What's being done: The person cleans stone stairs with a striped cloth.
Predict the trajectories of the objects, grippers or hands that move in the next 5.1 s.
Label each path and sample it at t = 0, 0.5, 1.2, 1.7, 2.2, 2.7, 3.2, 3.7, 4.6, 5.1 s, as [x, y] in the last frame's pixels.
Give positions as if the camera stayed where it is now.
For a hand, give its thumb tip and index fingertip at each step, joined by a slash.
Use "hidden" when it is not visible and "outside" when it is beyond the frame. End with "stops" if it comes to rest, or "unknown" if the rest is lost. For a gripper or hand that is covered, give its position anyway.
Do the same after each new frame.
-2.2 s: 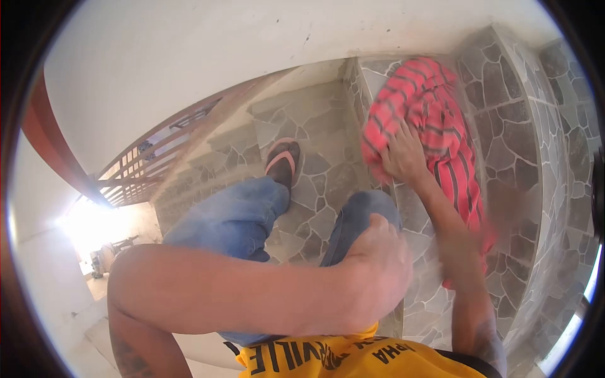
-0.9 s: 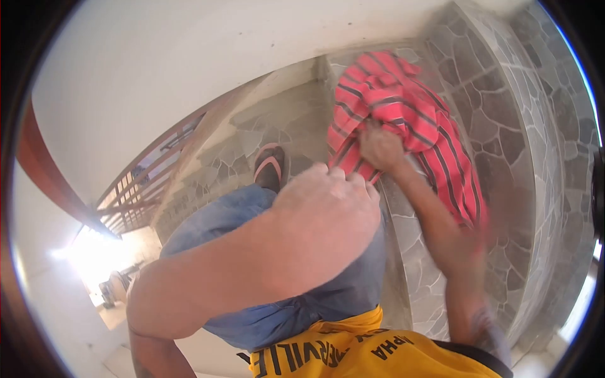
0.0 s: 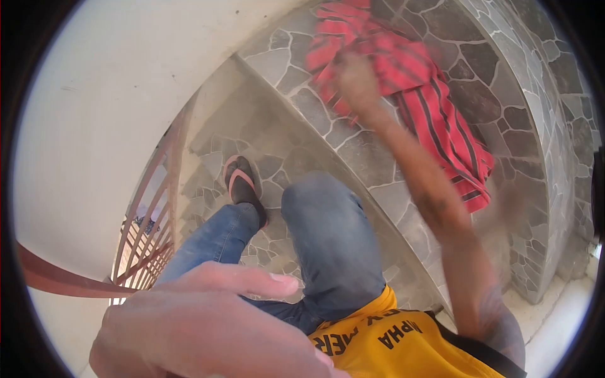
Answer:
red striped cloth: [406, 85] [404, 81] [411, 65] [390, 83] [465, 153] [497, 170] [431, 170] [397, 150] [382, 155] [374, 157]
left hand: [265, 365]/outside outside [166, 304]/[184, 343] [190, 199]/[227, 184] [236, 150]/[257, 137] [447, 226]/[489, 211] [349, 120]/[326, 112] [226, 38]/[266, 37] [335, 97]/[335, 68] [304, 98]/[319, 72]
right hand: [333, 80]/[333, 74] [336, 49]/[341, 44] [342, 61]/[348, 58] [282, 97]/[282, 91] [451, 135]/[454, 136] [518, 91]/[496, 94] [534, 85]/[532, 81] [540, 95]/[540, 92] [535, 93]/[537, 85] [530, 90]/[535, 84]

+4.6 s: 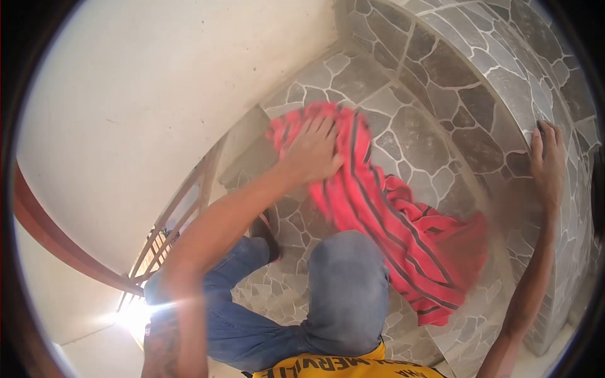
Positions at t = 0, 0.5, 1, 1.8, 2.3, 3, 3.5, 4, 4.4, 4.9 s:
red striped cloth: [378, 208] [372, 209] [368, 204] [367, 181] [362, 182] [346, 189] [341, 189] [371, 178] [369, 175] [369, 169]
left hand: [337, 152]/[338, 125] [311, 152]/[325, 128] [321, 148]/[324, 121] [343, 109]/[350, 91] [333, 119]/[338, 97] [346, 124]/[351, 99] [340, 124]/[345, 100] [395, 104]/[392, 85] [382, 86]/[376, 67] [380, 80]/[374, 61]
right hand: [538, 130]/[542, 120] [534, 129]/[541, 119] [532, 130]/[538, 119] [534, 136]/[540, 125] [530, 140]/[538, 128] [534, 138]/[540, 127] [532, 131]/[539, 127] [533, 138]/[539, 127] [534, 142]/[540, 131] [536, 142]/[542, 135]

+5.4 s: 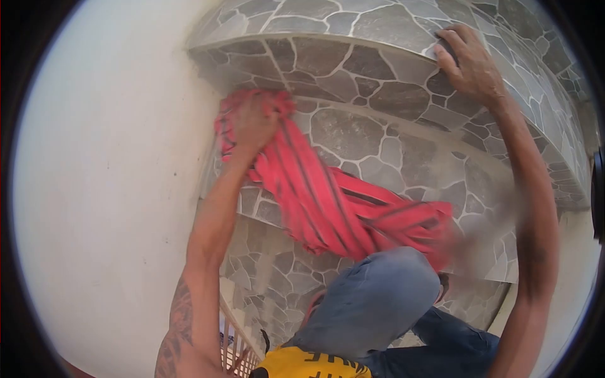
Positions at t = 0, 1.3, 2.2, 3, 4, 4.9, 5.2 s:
red striped cloth: [321, 189] [352, 182] [290, 179] [419, 186] [496, 204] [474, 222] [475, 203]
left hand: [280, 114]/[270, 97] [388, 153]/[387, 126] [307, 120]/[297, 102] [460, 194]/[465, 173] [472, 89]/[454, 78] [297, 161]/[301, 143] [297, 162]/[299, 142]
right hand: [442, 54]/[442, 37] [437, 49]/[440, 33] [444, 51]/[448, 30] [467, 185]/[472, 181] [580, 208]/[572, 188] [406, 280]/[418, 257] [412, 233]/[430, 208]

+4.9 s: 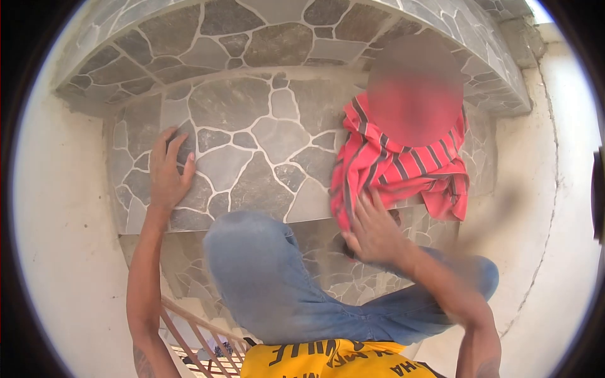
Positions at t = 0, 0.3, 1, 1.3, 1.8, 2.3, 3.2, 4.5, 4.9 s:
red striped cloth: [402, 151] [398, 132] [402, 116] [380, 148] [382, 149] [394, 127] [438, 161] [473, 161] [504, 156]
left hand: [187, 155]/[183, 133] [186, 156]/[181, 134] [183, 156]/[179, 133] [182, 156]/[178, 133] [183, 153]/[179, 131] [183, 154]/[178, 132] [182, 156]/[175, 132] [182, 156]/[178, 129] [174, 156]/[177, 131]
right hand: [349, 234]/[351, 206] [334, 185]/[346, 151] [340, 127]/[347, 124] [349, 219]/[350, 197] [354, 209]/[357, 190] [357, 158]/[361, 152] [423, 116]/[423, 107] [428, 119]/[433, 117] [548, 140]/[544, 135]

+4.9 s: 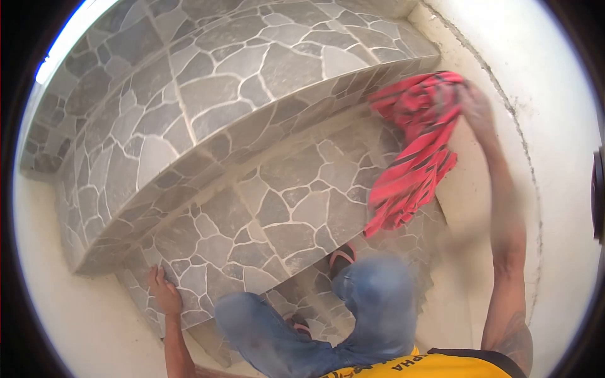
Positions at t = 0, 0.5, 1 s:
red striped cloth: [416, 142] [495, 195] [571, 240]
left hand: [166, 283]/[159, 267] [241, 302]/[235, 275] outside
right hand: [459, 86]/[454, 80] [546, 200]/[536, 196] unknown

